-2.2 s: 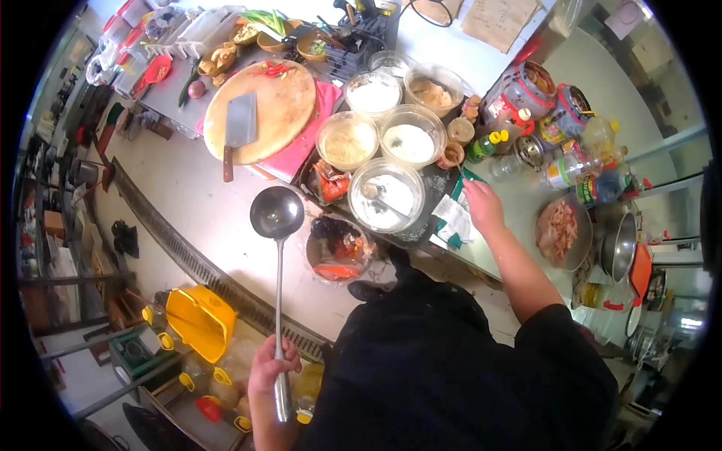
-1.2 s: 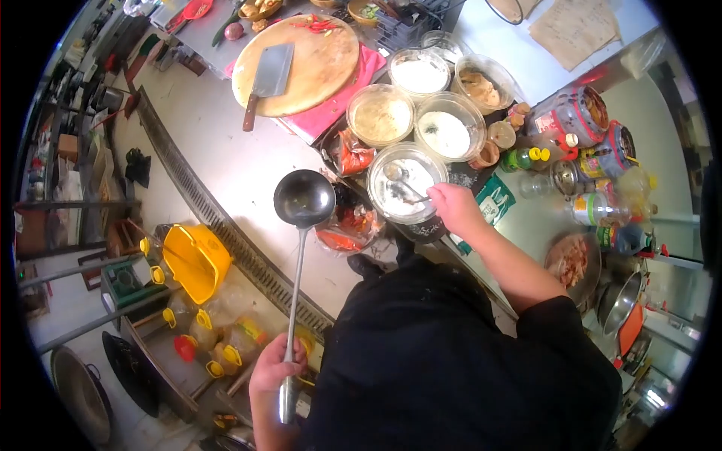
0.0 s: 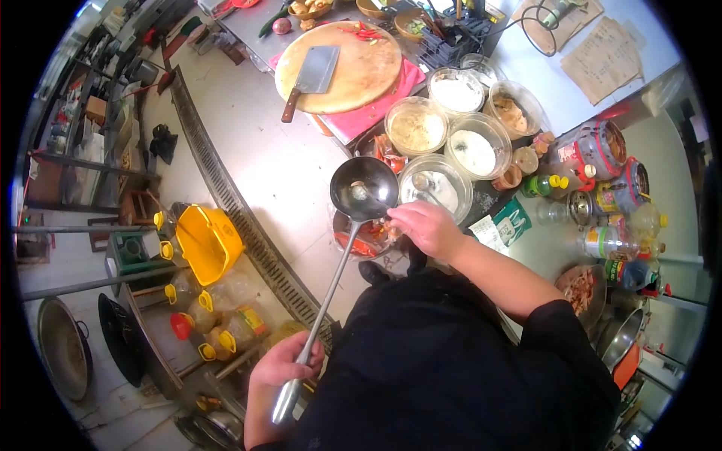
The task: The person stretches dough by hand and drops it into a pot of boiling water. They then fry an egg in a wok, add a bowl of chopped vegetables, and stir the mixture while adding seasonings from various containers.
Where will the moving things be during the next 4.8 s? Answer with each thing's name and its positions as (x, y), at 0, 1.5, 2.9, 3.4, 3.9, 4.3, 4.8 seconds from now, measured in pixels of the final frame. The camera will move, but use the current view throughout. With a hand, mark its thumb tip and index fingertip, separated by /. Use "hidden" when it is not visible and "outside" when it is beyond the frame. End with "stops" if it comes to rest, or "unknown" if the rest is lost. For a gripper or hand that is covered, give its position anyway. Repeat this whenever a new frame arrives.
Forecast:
long steel ladle: (342, 265) (357, 260) (420, 229) (411, 226) (421, 204) (434, 183) (465, 177)
small metal seasoning spoon: (378, 201) (399, 189) (496, 149) (497, 147) (469, 98) (526, 106) (521, 120)
left hand: (310, 374)/(316, 353) (325, 369)/(328, 347) (374, 336)/(380, 314) (371, 338)/(376, 315) (386, 324)/(389, 300) (400, 303)/(402, 277) (431, 285)/(436, 260)
right hand: (397, 227)/(395, 214) (417, 209)/(416, 198) (518, 156)/(510, 159) (539, 151)/(527, 153) (483, 99)/(478, 102) (534, 109)/(532, 112) (525, 114)/(523, 121)

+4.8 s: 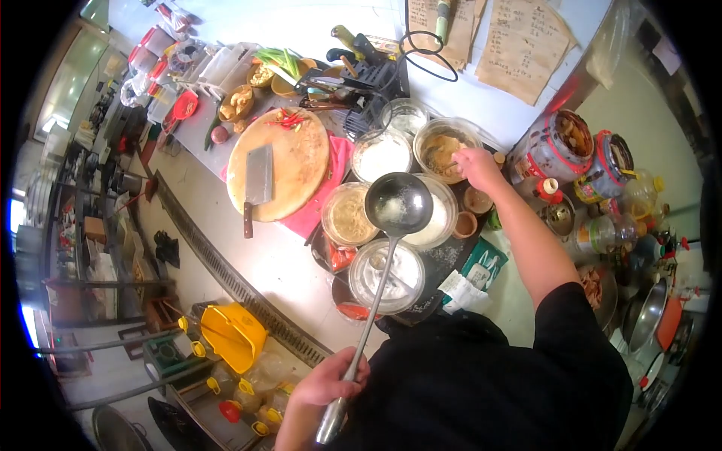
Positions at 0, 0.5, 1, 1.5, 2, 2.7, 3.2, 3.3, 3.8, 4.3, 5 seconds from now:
long steel ladle: (381, 284) (390, 283) (391, 280) (389, 290) (363, 320) (355, 319) (364, 316) (365, 318) (360, 329) (300, 346) (309, 354)
small metal seasoning spoon: (453, 165) (463, 161) (453, 165) (461, 168) (414, 231) (437, 156) (439, 157) (443, 158) (408, 268) (377, 305) (357, 292)
left hand: (360, 391)/(364, 369) (368, 379)/(372, 361) (372, 374)/(375, 357) (370, 379)/(376, 360) (347, 402)/(350, 389) (349, 413)/(350, 396) (354, 409)/(357, 391) (353, 407)/(358, 390) (342, 410)/(348, 392) (306, 425)/(305, 408) (312, 425)/(312, 411)
right hand: (455, 157)/(457, 163) (493, 148)/(487, 156) (457, 160)/(458, 160) (499, 157)/(491, 163) (451, 236)/(449, 227) (448, 141)/(444, 149) (466, 143)/(460, 147) (475, 146)/(469, 150) (438, 275)/(435, 267) (402, 294)/(402, 295) (406, 284)/(398, 282)

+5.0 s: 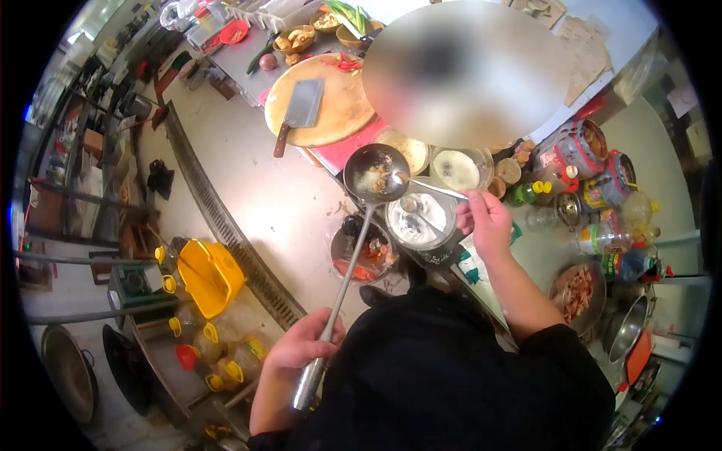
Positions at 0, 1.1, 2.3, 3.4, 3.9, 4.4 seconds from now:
long steel ladle: (354, 256) (497, 349) outside outside outside outside
small metal seasoning spoon: (433, 187) (468, 293) hidden hidden hidden hidden
left hand: (335, 351)/(337, 332) (430, 392)/(447, 382) (501, 444)/(504, 437) outside outside outside
right hand: (470, 196)/(459, 197) (447, 396)/(450, 384) outside outside outside outside

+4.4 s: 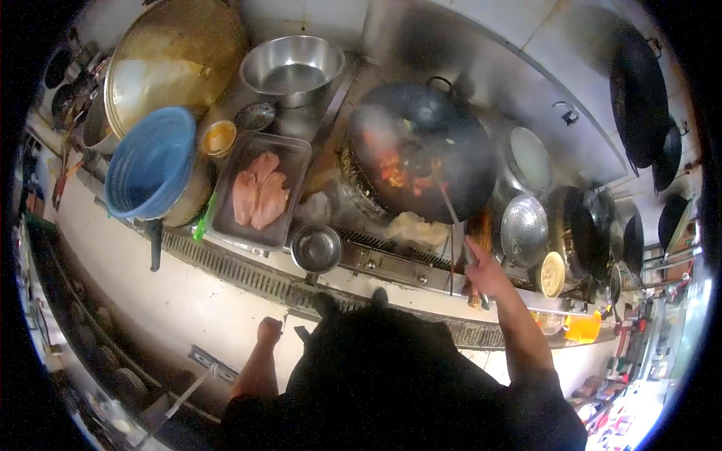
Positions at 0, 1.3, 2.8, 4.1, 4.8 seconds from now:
long steel ladle: (447, 201) (474, 187) (447, 189) (461, 190) (446, 200)
chopped tomatoes and vegetables: (395, 161) (422, 162) (418, 166) (417, 161) (415, 169)
left hand: (282, 327)/(280, 328) (290, 331)/(288, 330) (291, 333)/(286, 333) (290, 336)/(284, 334) (289, 340)/(286, 341)
right hand: (468, 274)/(468, 242) (476, 251)/(482, 224) (484, 250)/(477, 217) (469, 244)/(474, 218) (473, 241)/(459, 236)

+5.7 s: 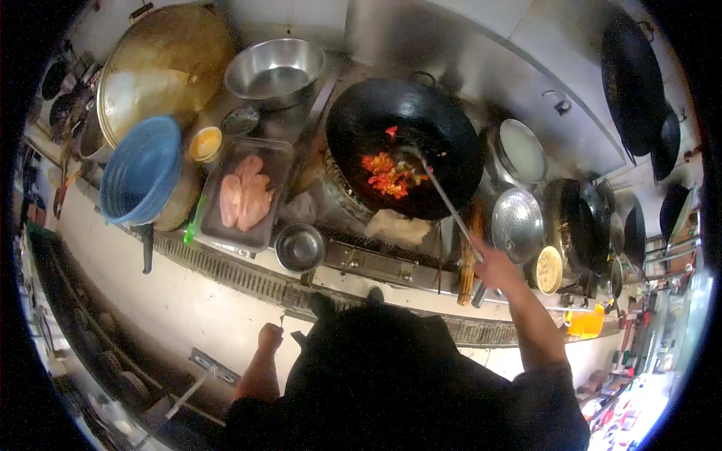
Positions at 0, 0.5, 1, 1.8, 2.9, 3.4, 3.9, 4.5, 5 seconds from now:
long steel ladle: (441, 193) (426, 200) (472, 187) (547, 183) (430, 187) (460, 194) (530, 166) (545, 178) (527, 183)
chopped tomatoes and vegetables: (391, 174) (397, 158) (406, 158) (406, 158) (405, 165) (398, 156) (405, 157) stops
left hand: (282, 333)/(279, 334) (285, 329)/(281, 326) (287, 333)/(283, 331) (295, 341)/(290, 338) (283, 332)/(280, 332) (282, 331)/(279, 331) (291, 329)/(288, 330) (295, 336)/(293, 336) (289, 326)/(287, 327)
right hand: (478, 270)/(472, 238) (458, 274)/(456, 237) (489, 260)/(487, 228) (547, 209)/(546, 210) (448, 223)/(444, 218) (480, 275)/(481, 245) (524, 217)/(530, 194) (545, 205)/(545, 195) (549, 234)/(538, 220)

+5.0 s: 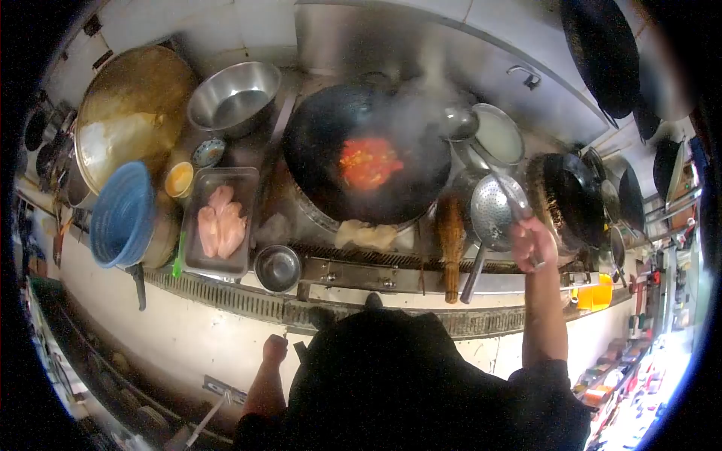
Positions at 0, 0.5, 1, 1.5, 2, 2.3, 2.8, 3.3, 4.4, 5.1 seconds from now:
long steel ladle: (493, 169) (436, 172) (409, 180) (421, 183) (413, 181) (386, 190) (407, 184) (409, 179) (397, 199) (401, 198)
chopped tomatoes and vegetables: (369, 162) (369, 162) (355, 166) (362, 165) (363, 165) (356, 165) (368, 161) (362, 165) stops
left hand: (284, 344)/(282, 345) (281, 358)/(278, 358) (281, 352)/(278, 352) (283, 358)/(280, 359) (287, 358)/(284, 357) (284, 359)/(280, 359) (284, 356)/(286, 357) (282, 357)/(281, 358) (288, 345)/(285, 343) (366, 223)/(367, 224)
right hand: (524, 221)/(511, 206) (451, 239)/(453, 209) (425, 250)/(426, 220) (438, 248)/(441, 216) (429, 248)/(433, 220) (419, 256)/(414, 224) (418, 253)/(423, 222) (425, 256)/(426, 225) (423, 259)/(419, 228) (419, 246)/(417, 222)

